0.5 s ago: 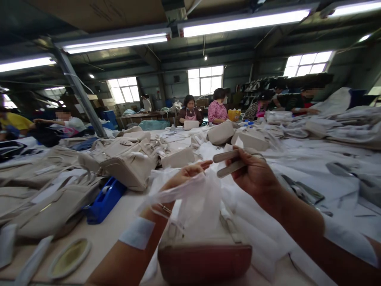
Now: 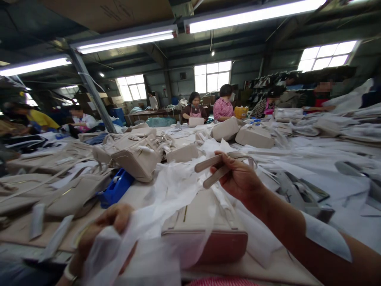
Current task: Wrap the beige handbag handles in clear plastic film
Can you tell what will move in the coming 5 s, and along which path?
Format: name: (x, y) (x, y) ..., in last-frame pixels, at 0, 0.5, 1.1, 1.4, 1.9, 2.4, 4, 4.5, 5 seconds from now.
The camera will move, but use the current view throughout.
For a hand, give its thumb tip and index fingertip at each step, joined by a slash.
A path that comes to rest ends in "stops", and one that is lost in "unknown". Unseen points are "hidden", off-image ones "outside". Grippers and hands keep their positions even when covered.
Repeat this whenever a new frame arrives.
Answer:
beige handbag with strap handles: (208, 226) (200, 227) (201, 224) (201, 226) (195, 221) (197, 226) (193, 189) (200, 225) (205, 230)
clear plastic film strip: (149, 222) (168, 261) (174, 244) (173, 247) (164, 227) (172, 241) hidden (179, 214) (189, 211)
right hand: (219, 154)/(217, 154) (186, 202)/(184, 207) (196, 190)/(191, 193) (199, 189)/(192, 190) (193, 201)/(187, 205) (188, 200)/(182, 200) (199, 191)/(192, 196) (204, 191)/(198, 194) (196, 202)/(195, 207)

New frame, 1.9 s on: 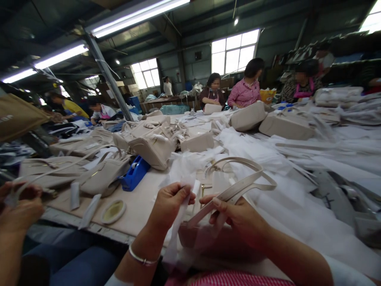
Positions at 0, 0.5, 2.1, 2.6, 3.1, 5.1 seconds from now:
beige handbag with strap handles: (214, 222) (218, 230) (211, 185) (221, 229) (226, 235) (225, 212)
clear plastic film strip: (180, 222) (188, 238) hidden (196, 211) (208, 210) (211, 186)
left hand: (191, 188)/(191, 193) (197, 196)/(193, 204) unknown
right hand: (213, 200)/(204, 202) (207, 200)/(199, 196) (221, 190)/(210, 192) (227, 190)/(217, 191) (216, 202)/(214, 205) (215, 193)/(212, 188)

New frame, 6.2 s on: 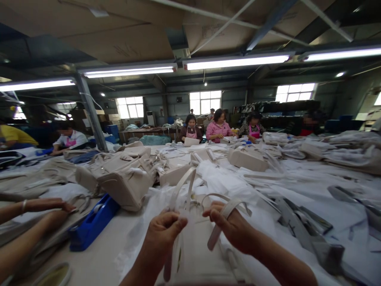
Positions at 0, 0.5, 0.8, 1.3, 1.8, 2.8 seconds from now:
beige handbag with strap handles: (199, 258) (203, 281) (202, 281) outside outside (198, 276)
clear plastic film strip: (190, 226) (194, 240) (192, 243) outside outside (181, 258)
left hand: (188, 218)/(187, 228) (196, 228)/(195, 233) (197, 229)/(196, 234) (195, 237)/(191, 256) (195, 246)/(194, 257) (187, 235)/(184, 255)
right hand: (211, 211)/(206, 222) (223, 188)/(214, 203) (212, 193)/(206, 206) (197, 221)/(189, 217) unknown

